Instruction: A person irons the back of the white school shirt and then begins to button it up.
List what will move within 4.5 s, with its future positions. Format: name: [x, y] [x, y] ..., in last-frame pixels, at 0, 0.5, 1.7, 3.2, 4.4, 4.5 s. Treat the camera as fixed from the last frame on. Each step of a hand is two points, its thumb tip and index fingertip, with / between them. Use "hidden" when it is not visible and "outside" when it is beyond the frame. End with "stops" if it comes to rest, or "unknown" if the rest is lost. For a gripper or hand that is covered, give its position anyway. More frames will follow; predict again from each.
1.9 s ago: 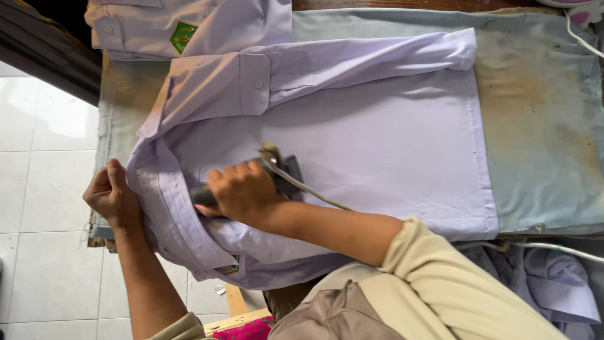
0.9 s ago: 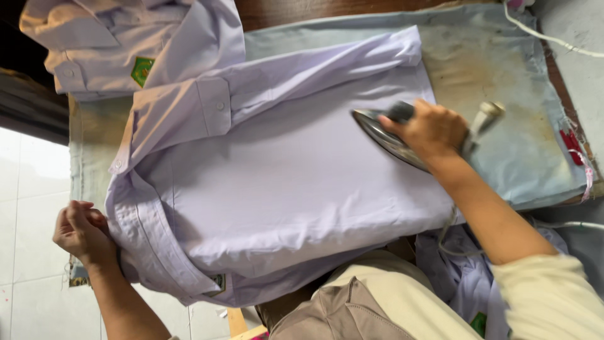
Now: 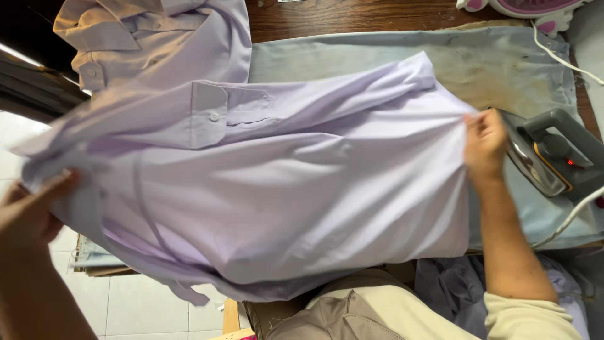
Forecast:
white long-sleeved school shirt: [260, 184] [265, 109] [295, 143] [290, 137] [285, 139] [283, 140]
dark grey corded iron: [547, 153] [547, 153] [547, 153] [525, 158] [390, 140] [384, 138]
left hand: [72, 173]/[82, 171] outside [139, 203]/[143, 219] [140, 178]/[149, 189] [125, 167]/[129, 169] [123, 167]/[129, 169]

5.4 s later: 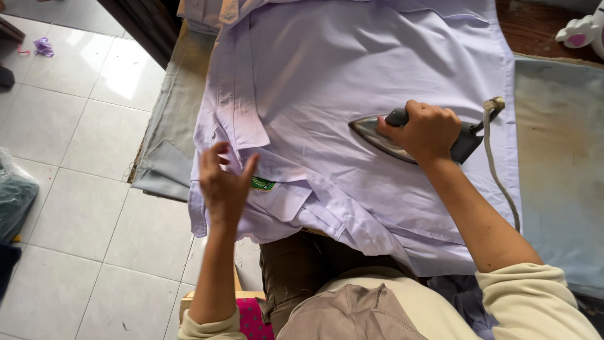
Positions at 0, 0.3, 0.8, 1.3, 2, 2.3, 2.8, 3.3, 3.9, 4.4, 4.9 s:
white long-sleeved school shirt: [354, 123] [355, 116] [357, 107] [360, 108] [356, 116] stops
dark grey corded iron: [415, 137] [391, 137] [354, 139] [328, 127] [287, 105] [266, 96] [261, 91] [239, 97] [238, 108] [236, 115] [240, 110]
left hand: [250, 154]/[223, 142] [230, 157]/[229, 158] [205, 191]/[192, 197] [229, 140]/[221, 132] [166, 127]/[173, 145] [174, 126]/[182, 147] [189, 137]/[200, 146] [170, 131]/[185, 135] [185, 189]/[184, 195] [180, 188]/[177, 195] [181, 185]/[175, 170]
right hand: [379, 124]/[409, 121] [355, 127]/[383, 123] [315, 139]/[342, 126] [293, 117]/[316, 111] [241, 94]/[265, 87] [241, 66]/[245, 71] [216, 84]/[231, 71] [208, 122]/[212, 98] [214, 144]/[214, 119] [206, 157]/[210, 132] [210, 141]/[217, 117]

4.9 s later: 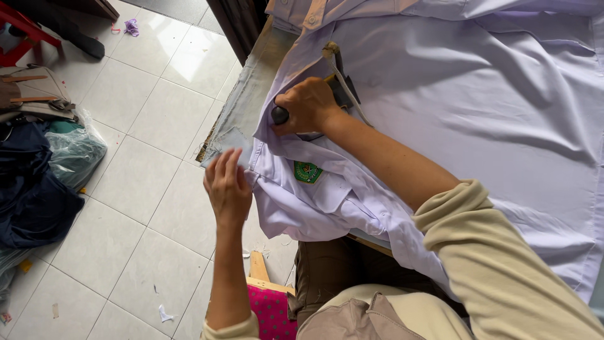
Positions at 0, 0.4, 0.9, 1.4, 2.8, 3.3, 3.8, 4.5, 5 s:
white long-sleeved school shirt: [429, 127] [429, 127] [429, 127] [434, 133] [430, 131] [425, 137] [431, 141] [426, 142] [424, 139]
dark grey corded iron: [310, 106] [318, 108] [323, 105] [319, 115] [341, 99] [331, 133] [384, 130] [348, 170] [390, 194]
left hand: [244, 168]/[242, 153] [266, 155]/[254, 154] [255, 183]/[237, 189] [228, 193]/[234, 198] [308, 146]/[294, 158] [221, 163]/[230, 166] [251, 165]/[249, 164] [247, 145]/[250, 156] [254, 126]/[254, 141]
right hand: [279, 131]/[289, 109] [285, 133]/[296, 113] [288, 127]/[300, 108] [288, 144]/[296, 122] [296, 89]/[321, 82] [282, 147]/[311, 126] [346, 118]/[374, 112] [302, 163]/[328, 155] [347, 189]/[378, 183]

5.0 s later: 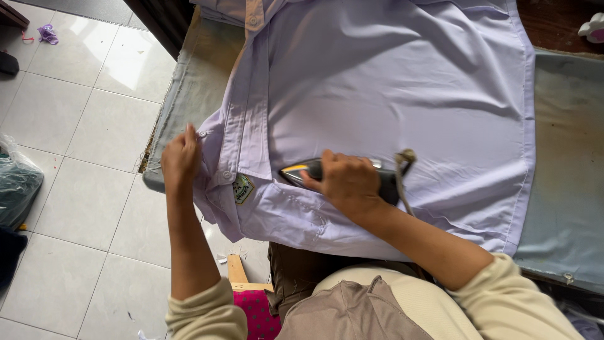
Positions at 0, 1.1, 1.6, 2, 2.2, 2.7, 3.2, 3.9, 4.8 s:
white long-sleeved school shirt: [368, 118] [365, 120] [361, 122] [360, 126] [369, 129] [373, 127] stops
dark grey corded iron: [342, 178] [329, 166] [428, 182] [485, 187] [495, 171] [419, 161] [387, 197] [361, 192] [381, 154]
left hand: [195, 130]/[199, 145] [189, 115]/[198, 127] [189, 113]/[199, 125] [193, 117]/[196, 126] [255, 143]/[241, 125] [349, 229]/[359, 226] [350, 234]/[362, 231] [353, 239]/[358, 234] [290, 194]/[290, 187]
right hand: [300, 180]/[329, 168] [292, 170]/[316, 154] [394, 191]/[424, 175] [448, 183]/[489, 186] [457, 159]/[497, 164] [380, 169]/[408, 155] [350, 206]/[374, 193] [322, 199]/[347, 186] [342, 148]/[370, 139]

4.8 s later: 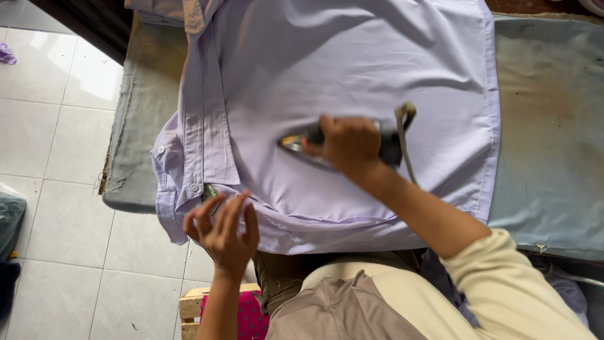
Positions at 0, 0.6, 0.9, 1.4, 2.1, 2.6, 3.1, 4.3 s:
white long-sleeved school shirt: [332, 118] [329, 111] [328, 111] [323, 119] [322, 114] [319, 116] [309, 119] [313, 118]
dark grey corded iron: [342, 144] [363, 156] [366, 83] [300, 87] [470, 75] [471, 69] [349, 69] [482, 113]
left hand: [246, 199]/[245, 192] [206, 119]/[163, 123] [204, 118]/[185, 118] [181, 113]/[183, 113] [178, 112]/[182, 113] stops
right hand: [301, 142]/[328, 130] [328, 163]/[353, 146] [333, 83]/[363, 68] [263, 88]/[282, 74] [439, 51]/[473, 55] [440, 46]/[472, 46] [311, 66]/[337, 56] [444, 97]/[481, 101]

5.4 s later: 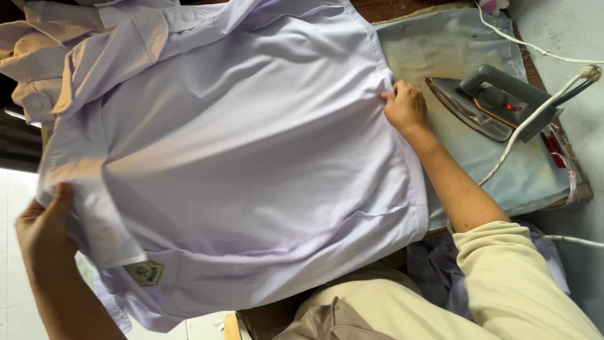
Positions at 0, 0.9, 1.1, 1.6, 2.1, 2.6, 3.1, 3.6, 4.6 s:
dark grey corded iron: [491, 104] [491, 104] [491, 104] [491, 104] [451, 125] [377, 128] [376, 140] [371, 161] [323, 190]
left hand: [68, 183]/[67, 181] [233, 221]/[230, 208] [234, 227]/[229, 222] [222, 190]/[202, 192] [236, 196]/[232, 187] [203, 181]/[193, 186] [255, 212]/[240, 195] [250, 243]/[263, 241] [240, 256]/[244, 251]
right hand: [383, 94]/[394, 96] [379, 177]/[397, 185] [400, 190]/[414, 197] [452, 88]/[481, 87] [409, 107]/[446, 114] [341, 138]/[367, 117] [340, 145]/[366, 126] [335, 169]/[360, 150] [291, 204]/[306, 183]

